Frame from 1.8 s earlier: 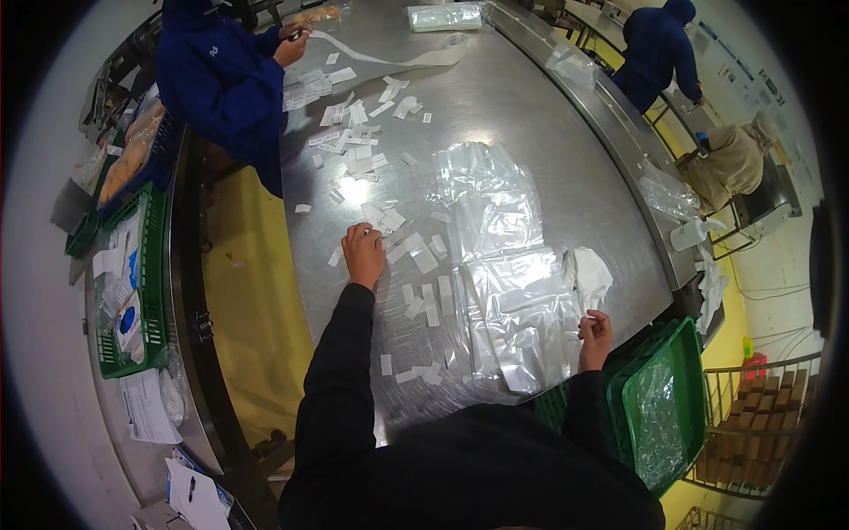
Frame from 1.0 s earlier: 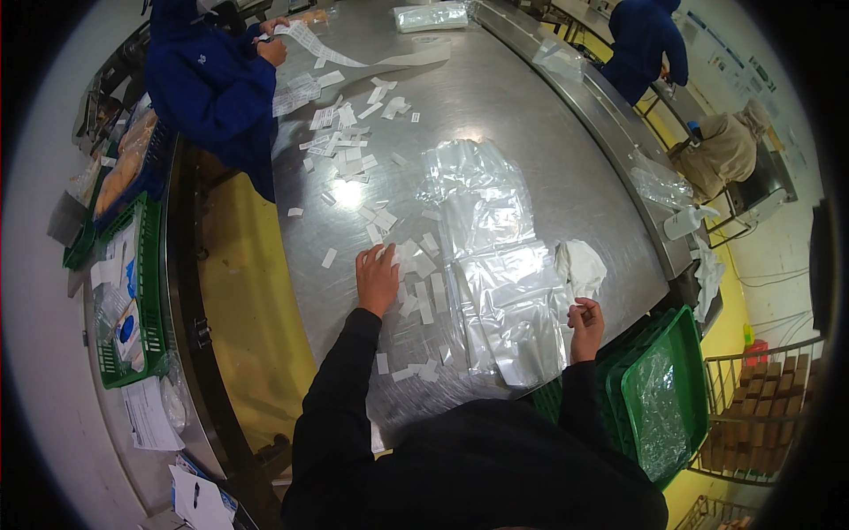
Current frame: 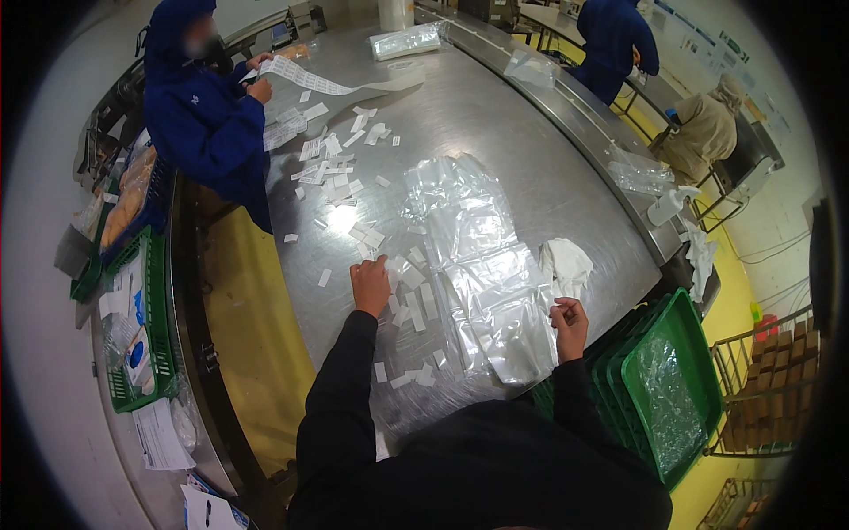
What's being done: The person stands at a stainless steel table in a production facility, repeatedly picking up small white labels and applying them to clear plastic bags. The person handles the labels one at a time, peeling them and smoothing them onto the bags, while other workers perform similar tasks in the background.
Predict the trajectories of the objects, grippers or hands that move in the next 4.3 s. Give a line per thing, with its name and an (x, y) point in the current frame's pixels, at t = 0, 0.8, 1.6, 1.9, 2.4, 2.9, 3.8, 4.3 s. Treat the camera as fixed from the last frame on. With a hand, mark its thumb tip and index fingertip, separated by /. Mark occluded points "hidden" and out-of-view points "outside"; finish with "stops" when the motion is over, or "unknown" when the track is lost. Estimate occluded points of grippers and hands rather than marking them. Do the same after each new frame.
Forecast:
small white label: (379, 262) (464, 326) (471, 337) (469, 338) (469, 338) (469, 339) (442, 359) (462, 343)
left hand: (385, 275)/(384, 258) (465, 322)/(456, 309) (471, 329)/(464, 324) (468, 329)/(462, 324) (465, 330)/(459, 325) (466, 331)/(459, 326) (400, 333)/(402, 330) (446, 351)/(445, 341)
right hand: (553, 308)/(556, 303) (477, 344)/(475, 341) (478, 347)/(475, 347) (476, 346)/(473, 348) (476, 347)/(472, 348) (474, 348)/(473, 350) (453, 371)/(452, 365) (472, 351)/(470, 338)

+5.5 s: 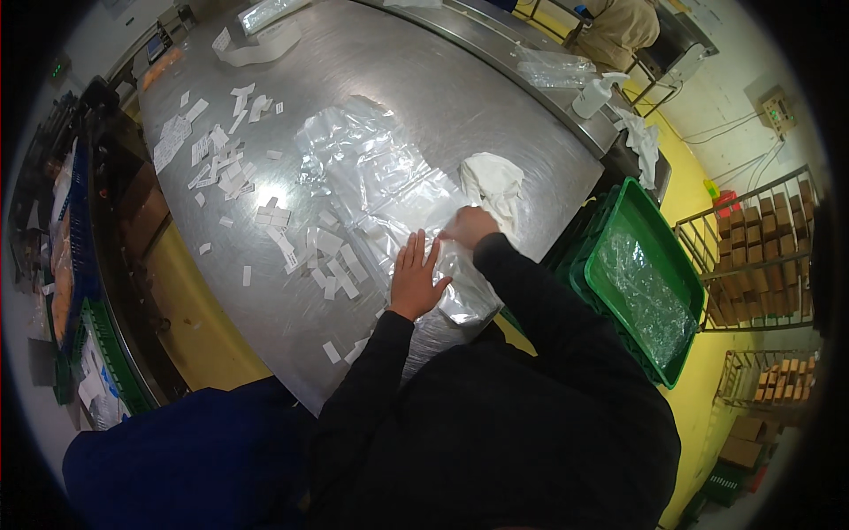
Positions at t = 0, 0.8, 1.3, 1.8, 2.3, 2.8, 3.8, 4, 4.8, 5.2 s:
small white label: hidden hidden (286, 214) (305, 228) (407, 267) (393, 301) (435, 237) (436, 236) (440, 238) hidden
clear plastic bag: (435, 245) (355, 156) (363, 153) (363, 153) (363, 153) (363, 153) hidden hidden hidden hidden
left hand: (450, 279)/(437, 240) (308, 157)/(316, 158) (294, 222)/(283, 209) (286, 249)/(291, 248) (395, 289)/(375, 272) (400, 298)/(372, 267) (441, 273)/(436, 249) (442, 273)/(439, 243) (455, 295)/(457, 263) (435, 251)/(440, 246)
right hand: (446, 236)/(462, 227) (535, 230)/(535, 228) (522, 232)/(523, 229) (472, 238)/(472, 233) (409, 281)/(410, 247) (412, 295)/(408, 289) (447, 233)/(447, 220) (447, 235)/(447, 222) (490, 250)/(492, 240) (541, 237)/(545, 230)

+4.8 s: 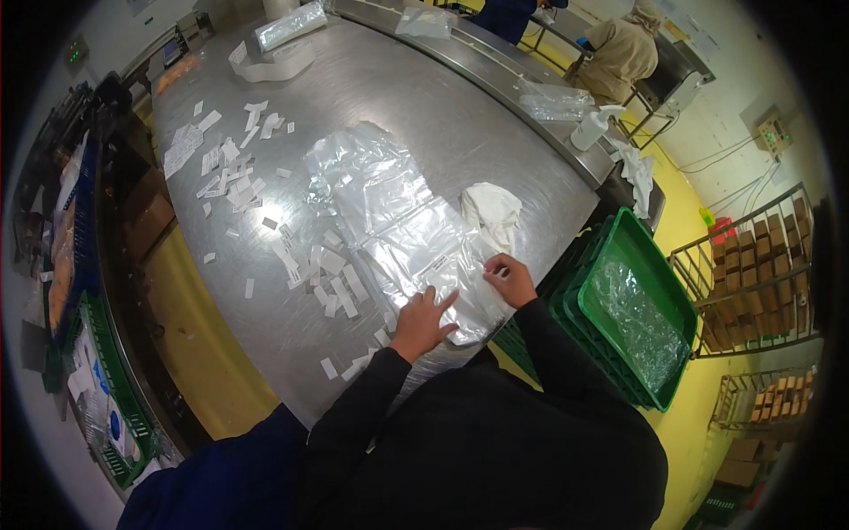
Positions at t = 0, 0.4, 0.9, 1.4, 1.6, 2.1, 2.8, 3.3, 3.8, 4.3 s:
small white label: hidden hidden (384, 286) (410, 296) (404, 310) (406, 336) (435, 269) (432, 267) (438, 267) (442, 265)
left hand: (451, 319)/(454, 288) (432, 276)/(438, 272) (339, 268)/(347, 260) (406, 320)/(393, 311) (405, 319)/(392, 311) (408, 340)/(401, 326) (385, 343)/(386, 334) (444, 314)/(448, 297) (454, 311)/(449, 288) (452, 310)/(452, 296)
right hand: (486, 276)/(488, 267) (535, 264)/(539, 257) (428, 314)/(426, 291) (413, 304)/(414, 283) (418, 318)/(415, 304) (420, 334)/(420, 332) (453, 261)/(452, 259) (447, 260)/(457, 251) (452, 260)/(467, 248) (530, 276)/(535, 273)

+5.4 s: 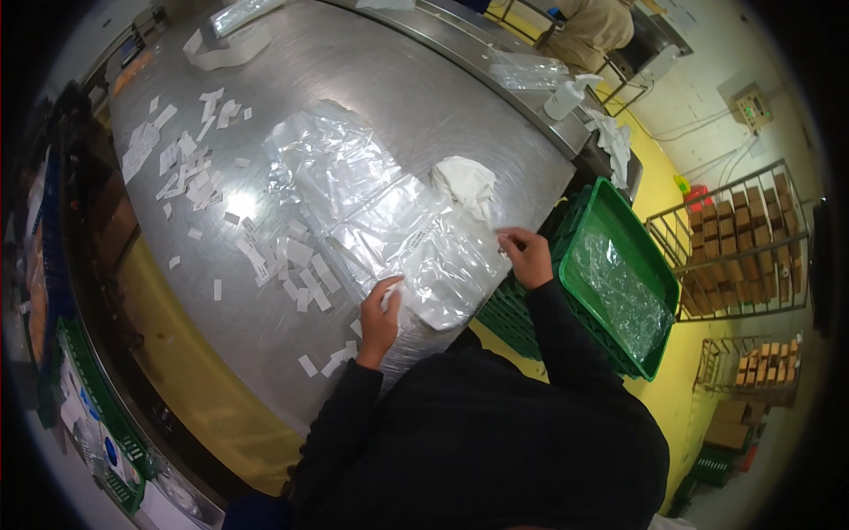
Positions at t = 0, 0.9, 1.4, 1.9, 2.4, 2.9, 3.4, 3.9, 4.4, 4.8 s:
small white label: hidden (340, 301) (363, 306) (411, 244) (410, 247) hidden hidden hidden hidden hidden
left hand: (397, 292)/(400, 280) (344, 314)/(326, 295) (362, 312)/(355, 295) (359, 309)/(353, 295) (427, 286)/(411, 247) (432, 282)/(418, 248) (412, 247)/(416, 248) (279, 256)/(276, 253) (342, 325)/(315, 305) (350, 315)/(324, 295)
right hand: (505, 240)/(500, 237) (367, 282)/(355, 267) (375, 316)/(371, 307) (434, 235)/(426, 230) (422, 247)/(419, 236) (473, 226)/(482, 213) (528, 259)/(537, 252) (493, 240)/(497, 235) (344, 312)/(345, 295) (362, 314)/(357, 294)

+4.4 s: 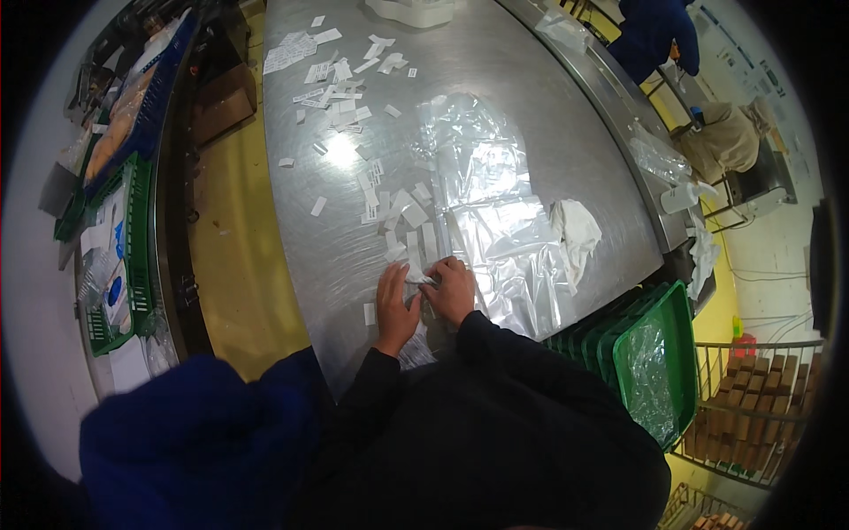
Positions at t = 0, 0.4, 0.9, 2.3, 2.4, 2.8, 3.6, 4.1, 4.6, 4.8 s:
small white label: (417, 276) (439, 276) (440, 284) (501, 265) hidden hidden hidden hidden hidden hidden
small white label: hidden hidden hidden hidden hidden hidden hidden (378, 196) (419, 237) (438, 269)
left hand: (418, 295)/(406, 266) (435, 290)/(419, 261) (446, 298)/(432, 270) (493, 282)/(506, 250) (499, 282)/(511, 251) (508, 313)/(523, 285) (365, 204)/(358, 185) (375, 210)/(374, 198) (395, 244)/(401, 236) (427, 274)/(433, 267)
right hand: (425, 286)/(433, 272) (446, 294)/(451, 275) (450, 298)/(453, 290) (503, 271)/(506, 263) (516, 277)/(522, 267) (556, 297)/(556, 289) (599, 289)/(603, 283) (569, 262)/(574, 254) (474, 273)/(477, 261) (446, 271)/(451, 258)

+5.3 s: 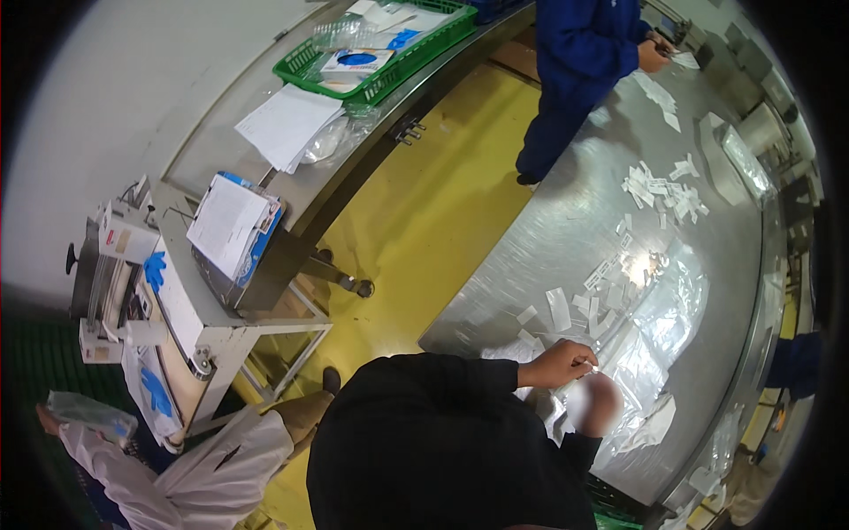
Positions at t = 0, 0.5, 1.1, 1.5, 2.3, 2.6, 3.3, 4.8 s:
small white label: (589, 367) (582, 384) (625, 399) (616, 389) hidden hidden hidden hidden
small white label: hidden hidden hidden hidden hidden hidden (598, 387) (577, 362)
clear plastic bag: (616, 391) (616, 391) (616, 391) (616, 391) (616, 391) (668, 318) (682, 324) (682, 324)
left hand: (589, 369)/(593, 368) (582, 384)/(586, 382) (590, 375)/(580, 375) (593, 395)/(613, 395) (592, 407)/(601, 404) (652, 271)/(649, 272) (603, 368)/(608, 357) (569, 360)/(570, 359)
right hand: (597, 379)/(593, 377) (586, 391)/(583, 388) (626, 410)/(633, 408) (615, 403)/(627, 400) (615, 460)/(618, 465) (621, 475)/(623, 480) (603, 384)/(602, 380) (577, 367)/(579, 363)

